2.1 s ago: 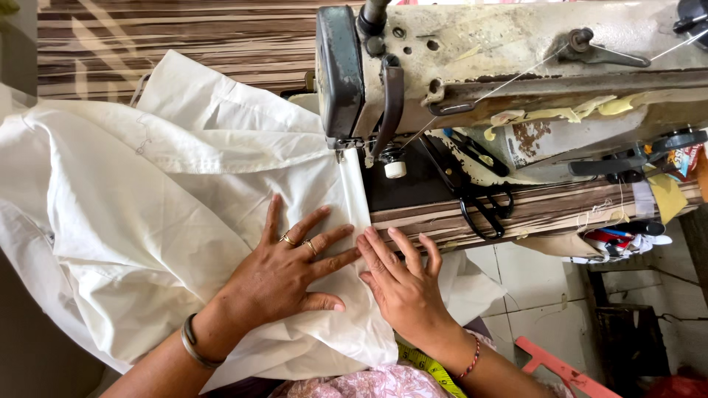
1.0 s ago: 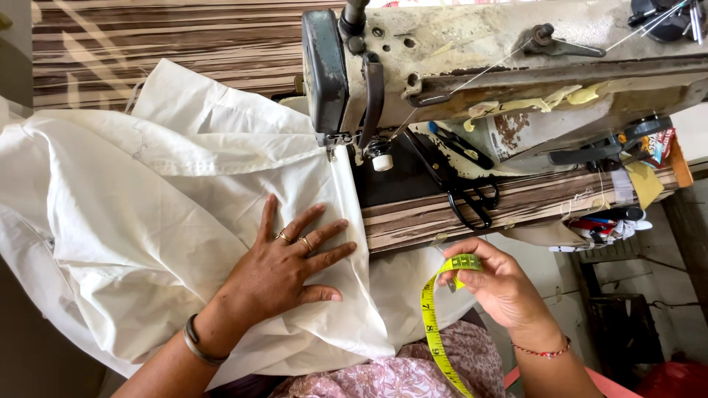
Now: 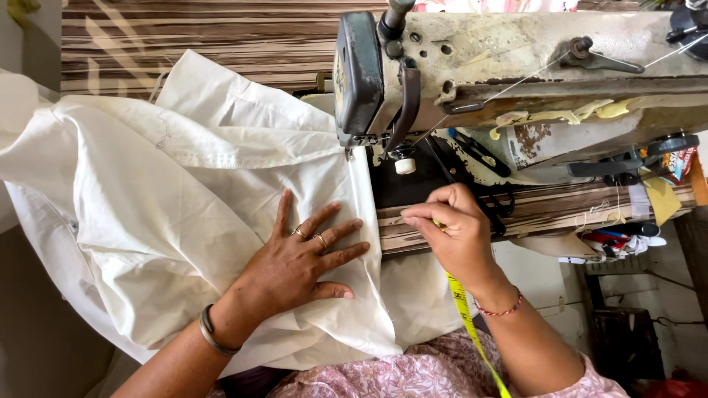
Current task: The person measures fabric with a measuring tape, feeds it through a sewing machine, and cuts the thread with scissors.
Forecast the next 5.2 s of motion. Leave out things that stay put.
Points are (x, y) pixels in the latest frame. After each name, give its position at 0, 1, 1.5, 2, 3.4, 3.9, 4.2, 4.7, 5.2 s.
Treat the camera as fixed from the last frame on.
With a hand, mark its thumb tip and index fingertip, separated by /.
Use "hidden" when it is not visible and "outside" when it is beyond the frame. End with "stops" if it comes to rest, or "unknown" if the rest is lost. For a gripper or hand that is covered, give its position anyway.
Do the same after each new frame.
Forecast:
white fabric garment: (199, 216) (199, 214) (199, 210) (200, 211) (191, 194) (190, 189) (189, 185) (187, 170) (191, 171)
yellow measuring tape: (461, 304) (422, 306) (419, 306) (418, 306) (402, 315) stops
left hand: (352, 296)/(368, 246) (352, 297)/(369, 244) (353, 298)/(369, 243) (354, 297)/(369, 243) (344, 272)/(365, 219) (343, 253)/(362, 202) (342, 244)/(360, 194) (338, 216)/(354, 171) (312, 253)/(314, 211)
right hand: (408, 217)/(405, 210) (393, 219)/(377, 210) (396, 219)/(378, 210) (400, 217)/(377, 210) (365, 210)/(355, 186) (367, 198)/(355, 172) (366, 191)/(354, 172) (361, 186)/(352, 165) (360, 233)/(367, 201)

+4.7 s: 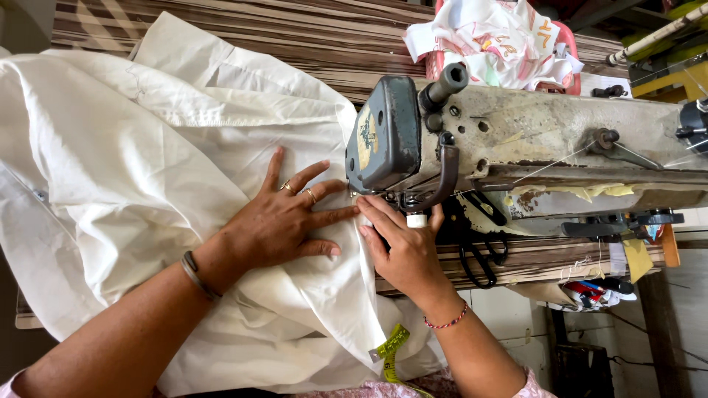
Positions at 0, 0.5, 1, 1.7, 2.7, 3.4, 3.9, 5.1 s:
white fabric garment: (183, 193) (189, 198) (188, 243) (205, 228) (207, 221) (204, 214) (211, 213) (190, 213)
left hand: (338, 255)/(358, 209) (309, 293)/(314, 247) outside/(48, 355) (357, 310)/(368, 256) (378, 363)/(381, 366) (362, 350)/(340, 367) (381, 237)/(381, 214) (347, 264)/(343, 227)
right hand: (365, 225)/(358, 203) (361, 278)/(370, 242) (413, 321)/(374, 304) (390, 340)/(402, 350) (368, 335)/(380, 318) (369, 322)/(374, 331) (374, 327)/(375, 329) (355, 280)/(374, 264)

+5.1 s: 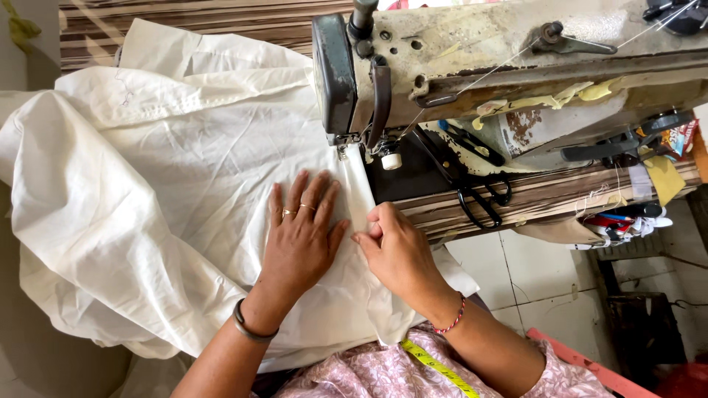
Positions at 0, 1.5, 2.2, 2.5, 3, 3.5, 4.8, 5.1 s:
left hand: (344, 222)/(334, 188) (351, 248)/(360, 229) (357, 254)/(363, 216) (354, 255)/(362, 215) (357, 265)/(363, 216) (354, 269)/(361, 215) (345, 232)/(351, 182) (343, 222)/(349, 172)
right hand: (358, 238)/(373, 220) (367, 235)/(361, 216) (372, 256)/(365, 238) (381, 271)/(391, 260) (381, 253)/(382, 238) (364, 224)/(351, 192) (356, 193)/(343, 164) (356, 185)/(347, 166)

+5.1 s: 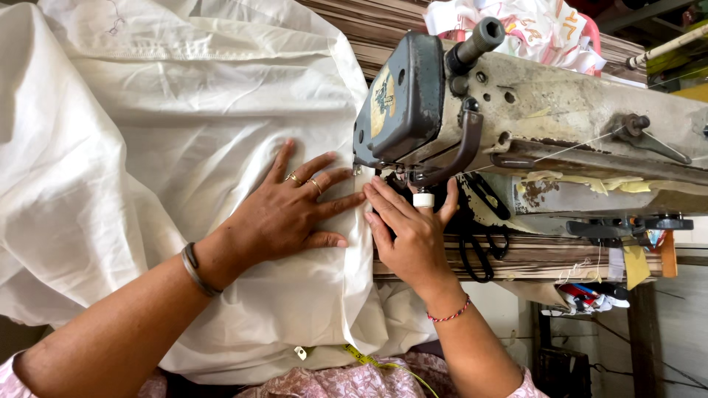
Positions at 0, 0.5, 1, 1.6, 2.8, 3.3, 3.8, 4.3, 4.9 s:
white fabric garment: (188, 166) (175, 180) (192, 187) (198, 180) (209, 169) (208, 165) (221, 169) (248, 204) (188, 185)
yellow measuring tape: (382, 365) (382, 365) (382, 365) (382, 365) (382, 365) (382, 365) outside outside outside
left hand: (346, 248)/(365, 197) (349, 239)/(364, 186) (337, 270)/(354, 241) (349, 311)/(363, 265) (346, 318)/(360, 259) (346, 308)/(363, 259) (345, 307)/(364, 259) (347, 304)/(368, 261) (342, 313)/(360, 260)
right hand: (369, 211)/(364, 190) (363, 263)/(370, 246) (376, 296)/(376, 301) (371, 298)/(370, 296) (362, 293)/(360, 259) (363, 305)/(361, 305) (388, 382)/(386, 363) (388, 373)/(409, 384) (484, 354)/(460, 338)

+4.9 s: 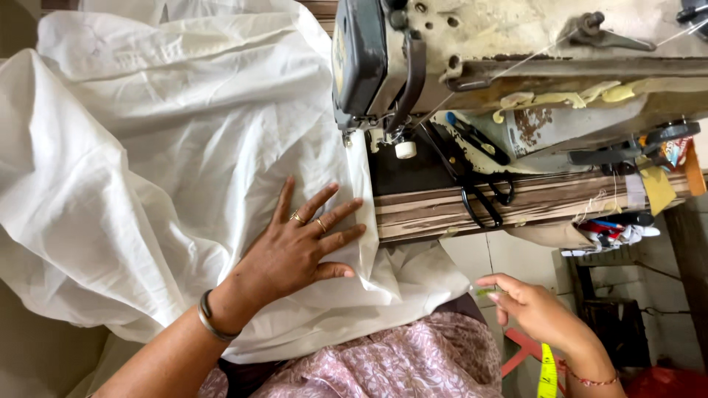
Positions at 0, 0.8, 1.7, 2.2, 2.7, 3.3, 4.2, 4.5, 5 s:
white fabric garment: (188, 177) (186, 147) (190, 145) (190, 142) (180, 150) (185, 145) (195, 147) (198, 155) (205, 168)
yellow measuring tape: (548, 367) (414, 247) (413, 243) (419, 248) (473, 339) stops
left hand: (353, 275)/(363, 224) (358, 267)/(364, 215) (359, 264)/(366, 209) (358, 261)/(366, 208) (349, 265)/(362, 212) (348, 232)/(364, 184) (343, 200)/(361, 158) (341, 200)/(360, 151) (351, 236)/(355, 185)
right hand: (507, 300)/(482, 290) (373, 185)/(377, 186) (392, 188)/(373, 189) (400, 186)/(379, 186) (359, 225)/(351, 185) (361, 194)/(352, 162) (361, 175)/(355, 145) (369, 174)/(360, 150) (387, 248)/(393, 235)

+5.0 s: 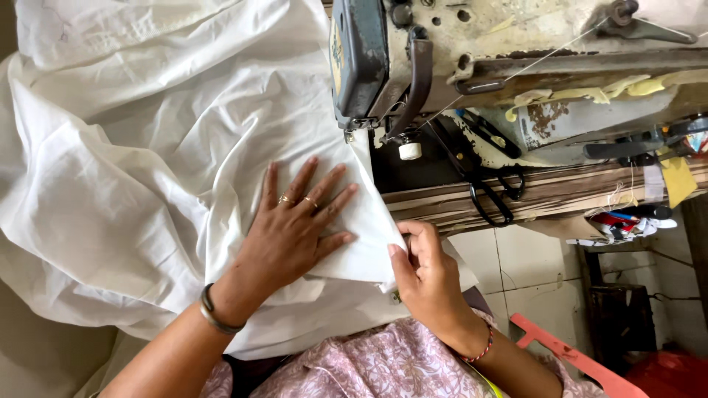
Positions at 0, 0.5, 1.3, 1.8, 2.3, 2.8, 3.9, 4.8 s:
white fabric garment: (194, 171) (200, 168) (190, 162) (193, 156) (195, 154) (197, 156) (196, 159) (207, 183)
yellow measuring tape: (485, 381) (485, 381) (485, 381) (485, 381) (485, 381) (485, 381) (485, 381) (501, 386)
left hand: (352, 238)/(355, 185) (352, 243)/(365, 198) (371, 278)/(379, 226) (367, 281)/(372, 222) (367, 284)/(376, 228) (368, 288)/(376, 229) (360, 270)/(361, 201) (358, 268)/(371, 209)
right hand: (391, 250)/(397, 236) (399, 237)/(400, 231) (385, 242)/(376, 220) (394, 240)/(379, 217) (387, 242)/(375, 216) (384, 253)/(375, 221) (381, 262)/(370, 225) (428, 298)/(415, 290)

